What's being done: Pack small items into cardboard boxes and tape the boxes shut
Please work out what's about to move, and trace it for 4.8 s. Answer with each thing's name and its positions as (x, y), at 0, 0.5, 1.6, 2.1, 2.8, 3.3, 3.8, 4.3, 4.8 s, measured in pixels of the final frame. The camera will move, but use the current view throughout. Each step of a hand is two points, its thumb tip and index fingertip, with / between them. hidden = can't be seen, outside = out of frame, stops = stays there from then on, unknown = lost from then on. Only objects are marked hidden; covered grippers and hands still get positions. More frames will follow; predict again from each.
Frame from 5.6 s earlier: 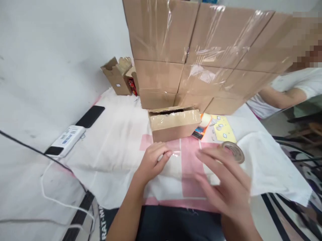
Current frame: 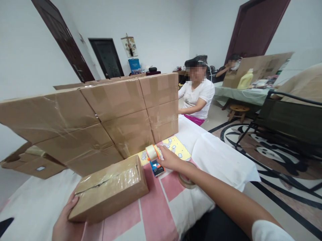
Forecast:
small taped cardboard box: (110, 189) (110, 190) (110, 188) (111, 189) (111, 188) (112, 188) (107, 197) (103, 198) (103, 199)
small white label sticker: hidden hidden hidden (164, 141) (143, 175) (140, 186) (137, 199) hidden hidden
left hand: (81, 193)/(83, 185) (81, 192)/(83, 185) (81, 193)/(84, 184) (80, 193)/(84, 186) (78, 193)/(84, 185) (79, 194)/(82, 187) (109, 211)/(86, 196) (135, 203)/(111, 206) (134, 205)/(112, 208)
right hand: (158, 160)/(156, 148) (171, 158)/(170, 155) (172, 142)/(171, 141) (163, 141)/(164, 142) (144, 175)/(144, 172) unknown

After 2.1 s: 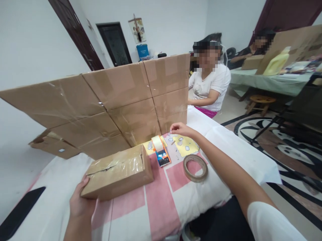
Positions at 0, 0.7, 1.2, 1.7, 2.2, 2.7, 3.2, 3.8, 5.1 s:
small taped cardboard box: (119, 174) (119, 173) (120, 173) (114, 181) (111, 182) (111, 182) (111, 183) (131, 150) (200, 108)
small white label sticker: (171, 132) (149, 164) (146, 174) (142, 187) hidden hidden hidden hidden hidden
left hand: (91, 175)/(94, 169) (89, 175)/(95, 169) (90, 176)/(93, 170) (114, 194)/(94, 179) (140, 189)/(115, 191) (138, 191)/(117, 193) (139, 190)/(118, 193) (158, 175)/(132, 170) (205, 122)/(201, 110)
right hand: (169, 132)/(170, 133) (148, 164)/(149, 162) unknown

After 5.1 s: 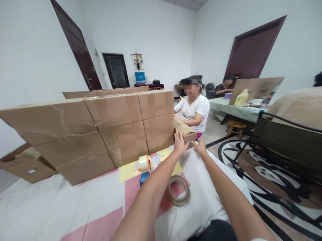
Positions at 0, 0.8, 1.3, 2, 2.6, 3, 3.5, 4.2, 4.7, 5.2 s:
small cardboard box with worn flaps: (28, 165) (28, 165) (30, 156) outside (102, 190) (99, 193) (102, 195) (106, 208) (108, 210) (105, 213)
red snack bag: hidden (42, 164) (35, 161) outside outside outside outside hidden (57, 230) (56, 234)
left hand: (188, 143)/(184, 132) (48, 176)/(31, 176) (49, 165)/(11, 170) outside (80, 239)/(68, 213) (83, 238)/(72, 222) (83, 233)/(78, 215) outside/(84, 216) outside/(85, 222) outside/(85, 226)

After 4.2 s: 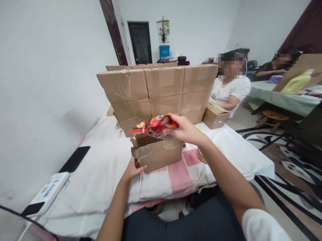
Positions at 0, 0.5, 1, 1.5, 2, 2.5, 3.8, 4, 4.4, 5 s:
small cardboard box with worn flaps: (157, 151) (158, 153) (159, 152) (163, 151) (166, 153) (167, 153) (168, 157) (167, 157) (165, 158) (165, 154)
red snack bag: (155, 126) (148, 147) (160, 143) (160, 143) (160, 143) (160, 143) hidden hidden hidden hidden
left hand: (147, 165)/(142, 154) (147, 166)/(143, 157) (147, 166)/(142, 159) (146, 162)/(136, 147) (143, 157)/(149, 150) (160, 157)/(157, 148) (146, 157)/(142, 147) (145, 153)/(139, 143) (144, 151)/(137, 140) (163, 160)/(160, 148)
right hand: (165, 133)/(161, 124) (156, 154)/(156, 150) (159, 152)/(167, 148) (187, 136)/(187, 131) (186, 141)/(189, 128) (183, 143)/(179, 134) (187, 148)/(176, 141) (184, 143)/(180, 133) (182, 138)/(179, 127) (190, 132)/(185, 131)

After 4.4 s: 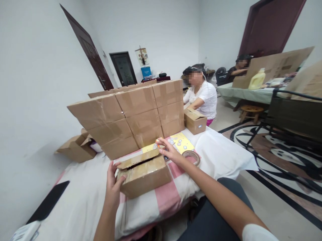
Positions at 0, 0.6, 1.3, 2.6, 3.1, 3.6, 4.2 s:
small cardboard box with worn flaps: (144, 174) (144, 170) (138, 172) (133, 173) (133, 173) (133, 173) (133, 168)
orange and blue tape dispenser: (161, 145) (161, 145) (166, 147) hidden (185, 137) (167, 151) (167, 149)
strip of clear tape: hidden hidden hidden (174, 167) (173, 162) (160, 171) (152, 156)
left hand: (123, 172)/(116, 161) (144, 177)/(140, 165) (138, 175)/(134, 163) (177, 169)/(179, 175) (162, 173)/(165, 172) (157, 172)/(147, 163) (143, 170)/(133, 157)
right hand: (158, 150)/(156, 139) (168, 141)/(164, 141) (164, 140)/(165, 142) unknown

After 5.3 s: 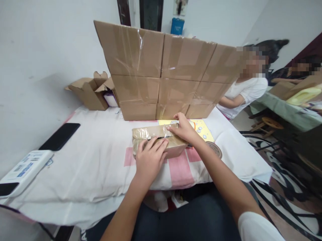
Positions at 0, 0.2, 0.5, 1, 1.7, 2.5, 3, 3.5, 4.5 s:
small cardboard box with worn flaps: (159, 141) (159, 145) (158, 146) (254, 119) (223, 112) (217, 115) stops
small open cardboard box: (90, 94) (90, 94) (90, 94) (90, 94) (90, 94) (90, 87) (83, 86) (1, 93) (158, 135)
purple tissue pack: (111, 99) (111, 99) (111, 99) (111, 99) (111, 99) (108, 96) (97, 100) (74, 109) (170, 161)
strip of clear tape: (166, 132) (172, 135) (177, 140) (279, 95) hidden hidden hidden hidden hidden
left hand: (164, 150)/(169, 140) (165, 154)/(170, 146) (167, 159)/(174, 153) (155, 149)/(161, 143) (119, 123)/(112, 117) (104, 100)/(80, 95) (97, 100)/(71, 92) (51, 134)/outside (147, 151)/(142, 142)
right hand: (168, 129)/(172, 121) (180, 144)/(177, 126) (181, 172)/(182, 136) (266, 133)/(296, 126) (218, 106)/(236, 97) (105, 97)/(106, 90) unknown

